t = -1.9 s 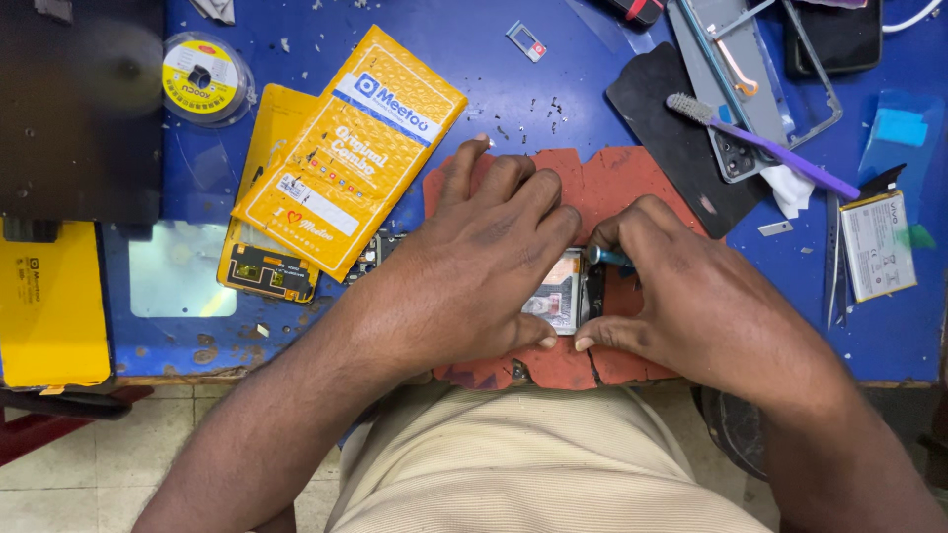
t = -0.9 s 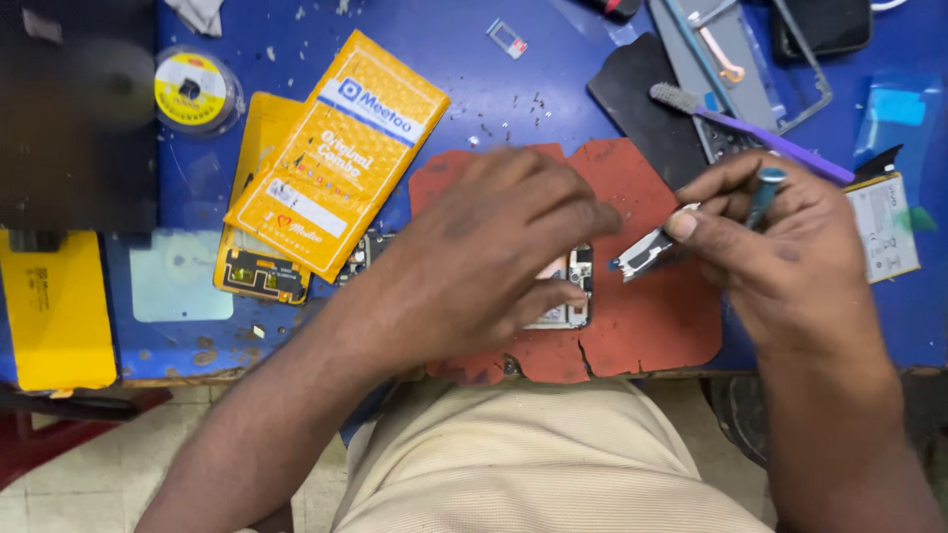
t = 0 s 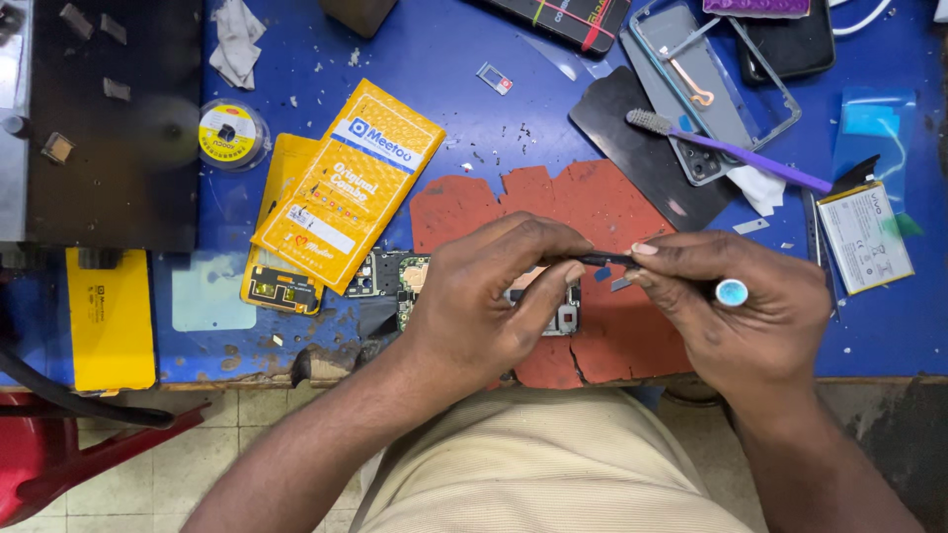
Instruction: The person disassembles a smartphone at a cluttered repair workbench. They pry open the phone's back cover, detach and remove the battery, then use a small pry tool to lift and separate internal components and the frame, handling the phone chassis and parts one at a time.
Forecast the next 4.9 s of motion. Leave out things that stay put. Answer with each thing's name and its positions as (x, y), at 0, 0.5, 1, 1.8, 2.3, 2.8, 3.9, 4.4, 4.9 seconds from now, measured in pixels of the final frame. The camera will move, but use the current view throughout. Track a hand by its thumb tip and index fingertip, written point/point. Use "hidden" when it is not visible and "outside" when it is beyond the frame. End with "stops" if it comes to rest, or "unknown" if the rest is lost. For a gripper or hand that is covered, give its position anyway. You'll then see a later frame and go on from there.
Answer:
opened smartphone chassis: (496, 295) (525, 299) (511, 293) (520, 415) (531, 396) (497, 371) (512, 386) stops
small black and silver speaker module: (604, 259) (635, 196) (633, 210) stops
teal precision screwdriver: (730, 293) (697, 243) (685, 294) (652, 340) (751, 260) (748, 272) (751, 281) stops
long thin metal blade: (625, 280) (625, 280) (625, 280) (625, 280) (625, 280) (625, 280) (557, 298) (551, 303) (551, 304)
left hand: (573, 272)/(580, 251) (534, 326)/(537, 242) (525, 350)/(539, 265) (586, 429)/(522, 319) (564, 393)/(531, 310) (558, 389)/(495, 289) (541, 376)/(514, 300) (543, 382)/(519, 315) (542, 380)/(525, 321)
right hand: (638, 269)/(655, 250) (656, 215)/(671, 205) (611, 310)/(628, 220) (580, 384)/(574, 260) (719, 263)/(742, 236) (746, 277)/(753, 252) (592, 327)/(581, 301) (592, 327)/(577, 309) (586, 329)/(572, 307)

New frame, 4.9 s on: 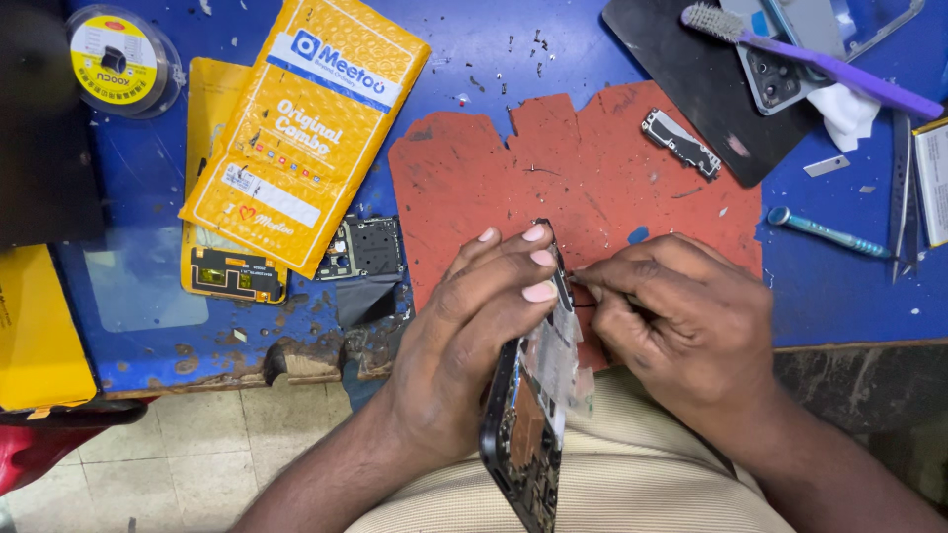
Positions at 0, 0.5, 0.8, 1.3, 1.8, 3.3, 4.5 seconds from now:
opened smartphone chassis: (533, 382) (532, 379) (532, 379) (531, 379) (528, 378) (524, 373) (513, 367)
left hand: (560, 355)/(544, 296) (554, 356)/(541, 291) (554, 354)/(537, 290) (559, 360)/(543, 297) (551, 356)/(537, 292) (557, 356)/(532, 289) (584, 354)/(514, 258)

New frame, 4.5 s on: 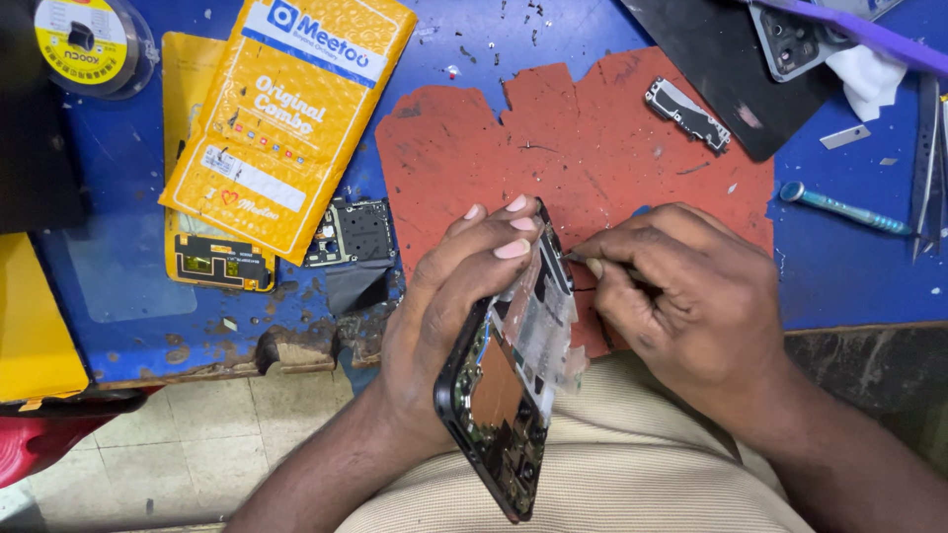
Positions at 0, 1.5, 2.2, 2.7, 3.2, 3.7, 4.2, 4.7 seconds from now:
long thin metal blade: (578, 259) (577, 265) (586, 277) (578, 263) (583, 272) (575, 277) (607, 245) (615, 241)
left hand: (585, 345)/(510, 248) (580, 354)/(525, 264) (546, 338)/(530, 264) (544, 339)/(529, 263) (547, 337)/(522, 264) (557, 352)/(520, 269) (568, 351)/(519, 265) (574, 351)/(517, 256)
right hand: (606, 267)/(598, 245) (607, 271)/(594, 252) (615, 275)/(598, 257) (607, 269)/(592, 248) (613, 276)/(598, 257) (597, 288)/(589, 264) (604, 278)/(614, 251) (577, 281)/(594, 258)

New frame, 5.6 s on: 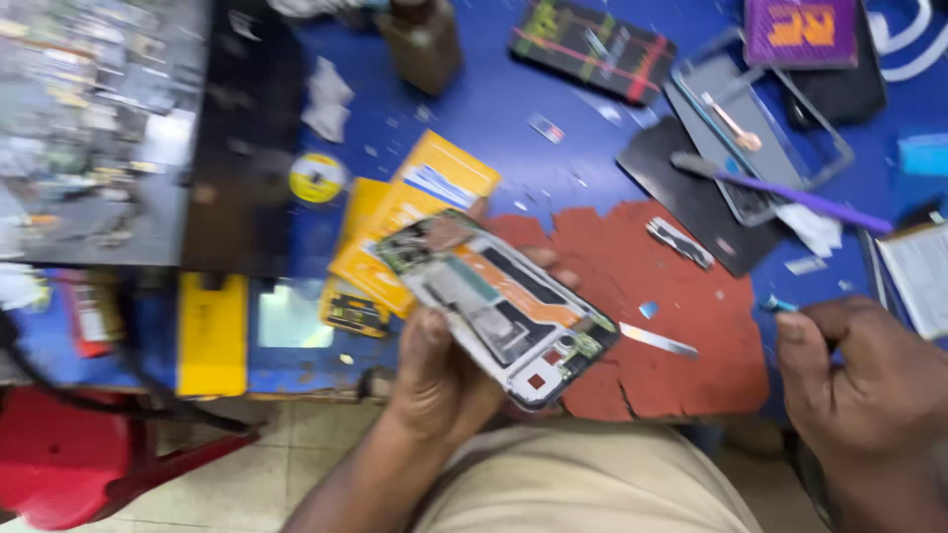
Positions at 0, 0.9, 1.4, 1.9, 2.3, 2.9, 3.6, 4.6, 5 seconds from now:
opened smartphone chassis: (496, 308) (577, 379) (505, 252) (503, 261) (490, 265) (488, 269) (448, 274) (433, 302) (435, 303)
long thin metal blade: (656, 341) hidden hidden (558, 333) (563, 337) (554, 343) (579, 318) (592, 309) (590, 307)
left hand: (426, 326)/(483, 208) (486, 412)/(592, 294) (415, 252)/(504, 182) (423, 266)/(501, 184) (421, 275)/(475, 182) (417, 281)/(480, 186) (426, 322)/(400, 185) (444, 383)/(349, 211) (457, 374)/(353, 218)
right hand: (788, 317)/(807, 339) (680, 352)/(682, 327) (684, 313)/(697, 288) (592, 345)/(592, 317) (597, 361)/(599, 328) (598, 360)/(588, 340) (616, 346)/(606, 327) (625, 321)/(612, 316) (621, 322)/(616, 318)

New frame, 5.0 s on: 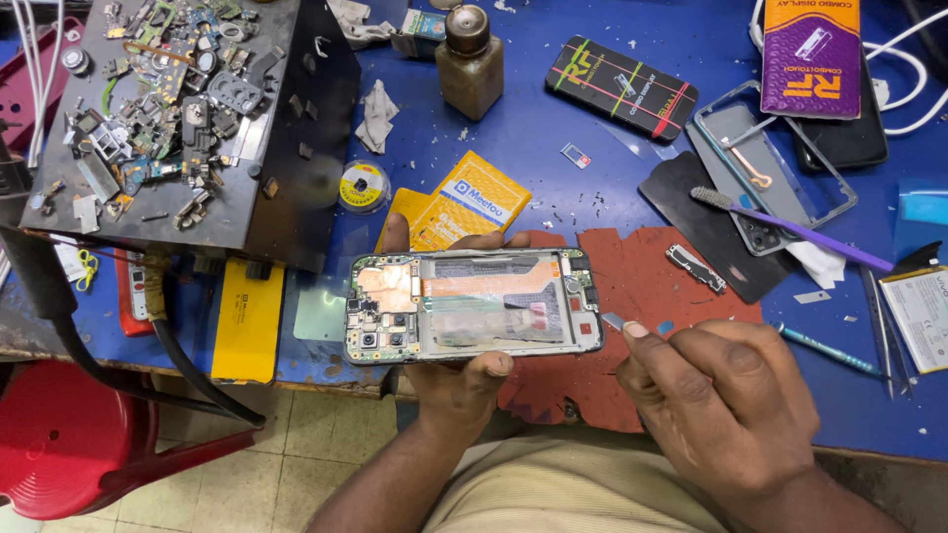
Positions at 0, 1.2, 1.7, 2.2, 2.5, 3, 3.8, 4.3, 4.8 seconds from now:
opened smartphone chassis: (474, 305) (523, 286) (521, 286) (520, 287) (522, 288) (520, 289) (519, 291) stops
long thin metal blade: (615, 321) (588, 343) (574, 341) (575, 344) (570, 346) (560, 348) (590, 347) (571, 358) (570, 358)
left hand: (497, 367)/(399, 224) (452, 283)/(531, 231) (454, 282)/(530, 230) (453, 281)/(525, 235) (451, 282)/(531, 238) (452, 282)/(529, 235) (452, 284)/(528, 241) (469, 281)/(513, 247) (469, 283)/(512, 247)
right hand: (643, 338)/(641, 331) (621, 348)/(632, 332) (597, 347)/(609, 334) (609, 360)/(615, 335) (604, 357)/(610, 337) (589, 363)/(597, 339) (619, 345)/(622, 322) (602, 359)/(577, 335) (604, 360)/(579, 336)

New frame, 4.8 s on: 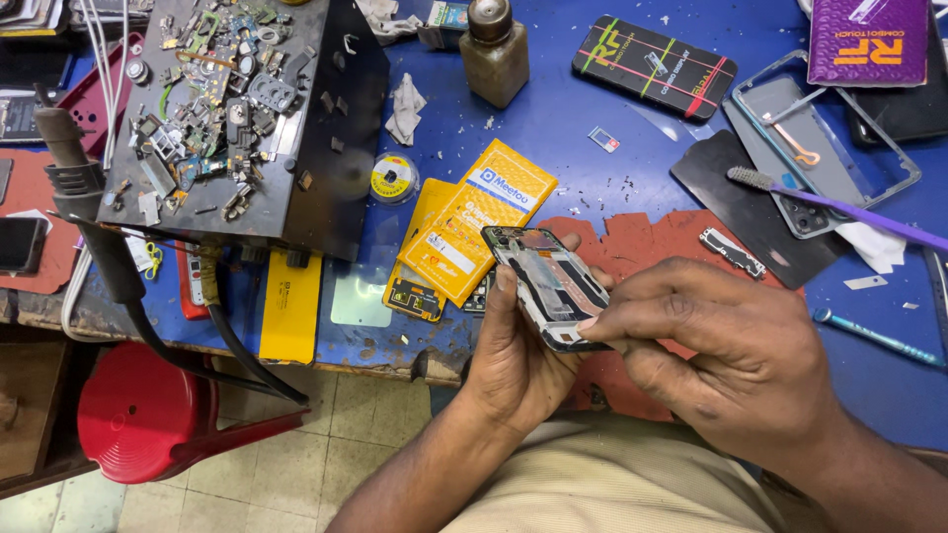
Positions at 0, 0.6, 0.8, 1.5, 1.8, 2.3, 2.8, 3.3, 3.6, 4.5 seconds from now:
opened smartphone chassis: (548, 286) (542, 296) (543, 298) (561, 304) (572, 310) (536, 286) (530, 280) (549, 346) (591, 368) (576, 347)
long thin metal blade: (595, 345) hidden hidden hidden hidden hidden hidden (892, 303) (915, 305) hidden
left hand: (497, 272)/(540, 236) (493, 288)/(549, 246) (496, 290)/(556, 251) (517, 287)/(573, 269) (528, 297)/(584, 284) (473, 268)/(553, 234) (466, 272)/(535, 225) (591, 410)/(534, 286) (617, 436)/(571, 312) (573, 403)/(566, 306)
right hand: (634, 348)/(607, 323) (605, 379)/(590, 347) (608, 383)/(585, 353) (603, 412)/(613, 380) (629, 413)/(639, 400) (704, 445)/(716, 420) (843, 312)/(840, 303) (914, 294)/(944, 301) (755, 389)/(747, 301) (767, 272)/(768, 252)

